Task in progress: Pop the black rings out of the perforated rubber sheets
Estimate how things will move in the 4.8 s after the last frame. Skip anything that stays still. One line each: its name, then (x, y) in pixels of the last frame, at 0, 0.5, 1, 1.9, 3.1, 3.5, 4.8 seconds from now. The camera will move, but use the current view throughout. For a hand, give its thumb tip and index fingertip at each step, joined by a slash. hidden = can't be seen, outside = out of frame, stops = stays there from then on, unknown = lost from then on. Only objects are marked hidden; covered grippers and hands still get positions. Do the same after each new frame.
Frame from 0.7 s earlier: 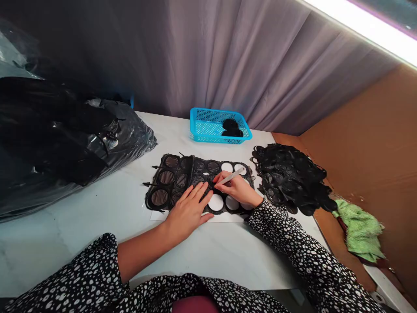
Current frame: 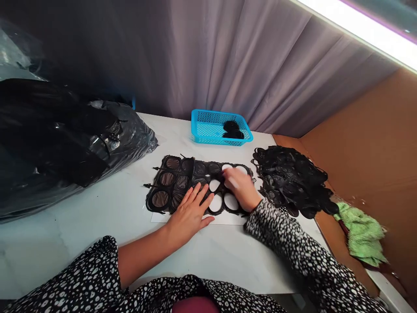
slim white craft knife: (233, 181) (230, 160) (228, 163) (213, 161) (243, 142) (321, 160) (214, 173)
black rubber disc: hidden hidden hidden (196, 169) (225, 144) hidden hidden
left hand: (214, 216)/(214, 196) (213, 195)/(211, 177) (213, 195)/(212, 178) (197, 199)/(195, 179) (196, 201)/(194, 179) (195, 201)/(191, 180) (191, 215)/(194, 196)
right hand: (228, 176)/(225, 178) (216, 169)/(218, 171) (214, 172)/(216, 175) (199, 169)/(201, 172) (229, 139)/(232, 147) (297, 159)/(299, 167) (214, 170)/(211, 172)

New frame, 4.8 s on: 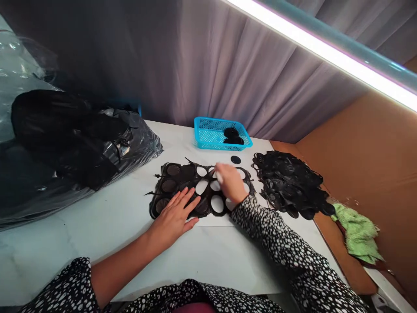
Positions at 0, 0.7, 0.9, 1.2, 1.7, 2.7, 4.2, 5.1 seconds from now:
slim white craft knife: (219, 177) (223, 205) (222, 204) (217, 214) (214, 192) (222, 168) (197, 170) (192, 186)
black rubber disc: (201, 207) (201, 213) (201, 212) (200, 212) (195, 197) hidden hidden hidden
left hand: (198, 217)/(201, 199) (197, 242)/(201, 220) (198, 243)/(201, 220) (198, 244)/(201, 221) (189, 244)/(187, 219) (184, 246)/(183, 226) (190, 196)/(188, 183) (188, 200)/(186, 185)
right hand: (219, 173)/(216, 175) (205, 215)/(210, 219) (205, 215)/(210, 219) (202, 219)/(204, 223) (204, 193)/(204, 196) (207, 175)/(205, 178) (189, 175)/(189, 178) (191, 176)/(189, 179)

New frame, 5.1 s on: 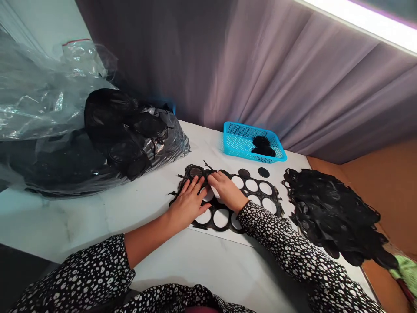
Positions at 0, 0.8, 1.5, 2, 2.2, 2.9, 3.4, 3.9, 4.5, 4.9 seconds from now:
perforated black rubber sheet: (225, 198) (225, 200) (225, 200) (227, 199) (224, 197) (229, 195) (232, 192) (227, 192) (225, 195) (227, 196)
slim white craft knife: (214, 190) (207, 166) (275, 179) (338, 190) (368, 195) (265, 157) (374, 168) (321, 173) (277, 177) (265, 176)
left hand: (209, 203)/(209, 187) (195, 199)/(192, 183) (195, 200)/(193, 184) (192, 197)/(191, 182) (202, 177)/(202, 171) (238, 160)/(236, 156) (318, 165)/(322, 165) (287, 235)/(288, 238) (292, 235)/(298, 240) (300, 237)/(306, 242)
right hand: (215, 179)/(213, 182) (196, 175)/(196, 176) (194, 180)/(193, 182) unknown

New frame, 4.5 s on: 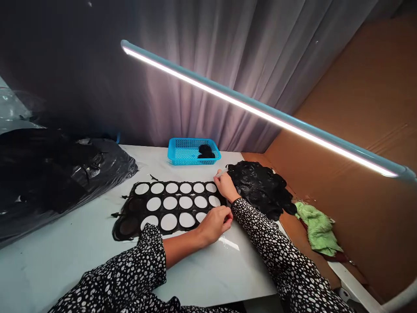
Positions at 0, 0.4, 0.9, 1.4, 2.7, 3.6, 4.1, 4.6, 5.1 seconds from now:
perforated black rubber sheet: (172, 205) (175, 205) (190, 203) (188, 206) (184, 207) (185, 206) (185, 202) stops
slim white craft knife: (216, 177) (209, 179) (253, 169) (168, 199) (167, 220) (253, 211) (301, 206) (252, 212) (239, 227)
black rubber disc: (128, 227) (128, 227) (128, 227) (128, 227) (145, 232) (154, 215) hidden hidden hidden
left hand: (228, 220)/(231, 222) (234, 220)/(237, 222) (212, 238)/(217, 234) (149, 238)/(156, 224) (137, 249)/(146, 238) (136, 253)/(146, 244) (137, 225)/(141, 224) (224, 231)/(229, 217) (224, 231)/(230, 216)
right hand: (215, 177)/(215, 178) (216, 177)/(213, 175) (238, 171)/(240, 175) (154, 210)/(157, 210) (154, 227)/(151, 229) (161, 211)/(160, 216) (282, 198)/(285, 205) (235, 211)/(236, 216) (233, 215)/(230, 217)

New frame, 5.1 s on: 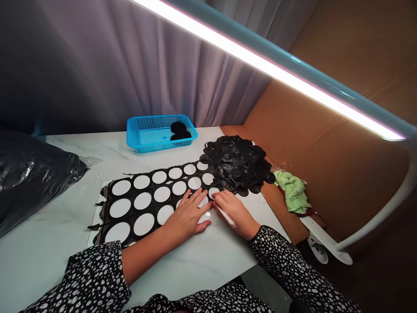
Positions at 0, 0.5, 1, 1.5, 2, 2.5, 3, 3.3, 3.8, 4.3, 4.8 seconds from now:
slim white craft knife: (224, 215) (257, 165) (224, 179) (224, 181) (224, 182) (224, 183) (220, 184) (223, 181) (226, 187) (237, 162) (232, 178)
thin black rubber ring: hidden hidden (207, 179) (206, 180) (206, 181) (206, 181) (206, 183) (205, 184) (206, 184) (223, 162) (204, 191)
left hand: (208, 221)/(213, 204) (209, 216)/(212, 199) (209, 207)/(207, 190) (209, 207)/(207, 191) (208, 208)/(207, 191) (207, 208)/(207, 191) (207, 208)/(207, 191) (207, 208)/(207, 192) (209, 205)/(207, 191) (207, 207)/(207, 191) (202, 183)/(205, 172)
right hand: (216, 203)/(214, 206) (239, 166)/(238, 170) (210, 184)/(210, 188) (209, 185)/(209, 189) (209, 185)/(210, 190) (209, 186)/(210, 190) (207, 184)/(207, 187) (208, 185)/(211, 190) (209, 188)/(211, 192) (227, 159)/(226, 164) (212, 183)/(220, 188)

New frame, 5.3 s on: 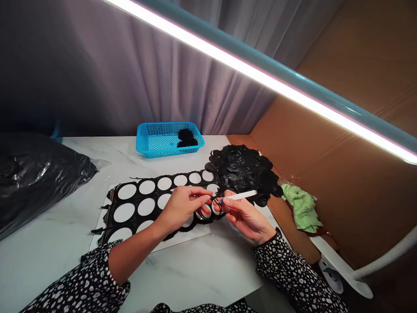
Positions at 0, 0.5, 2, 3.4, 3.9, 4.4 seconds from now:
slim white craft knife: (240, 196) (243, 178) (226, 163) (216, 165) (227, 157) (206, 158)
thin black rubber ring: (216, 204) (223, 183) hidden hidden hidden hidden
thin black rubber ring: hidden hidden (208, 173) (207, 164) (201, 171) (191, 173)
left hand: (211, 197)/(214, 194) (209, 197)/(209, 190) (202, 202)/(197, 186) (194, 206)/(194, 191) (196, 196)/(196, 187) (202, 194)/(203, 182)
right hand: (223, 199)/(231, 204) (224, 180)/(231, 184) (212, 168)/(214, 171) (213, 163)/(213, 166) (207, 164)/(213, 165) (194, 163)/(195, 164)

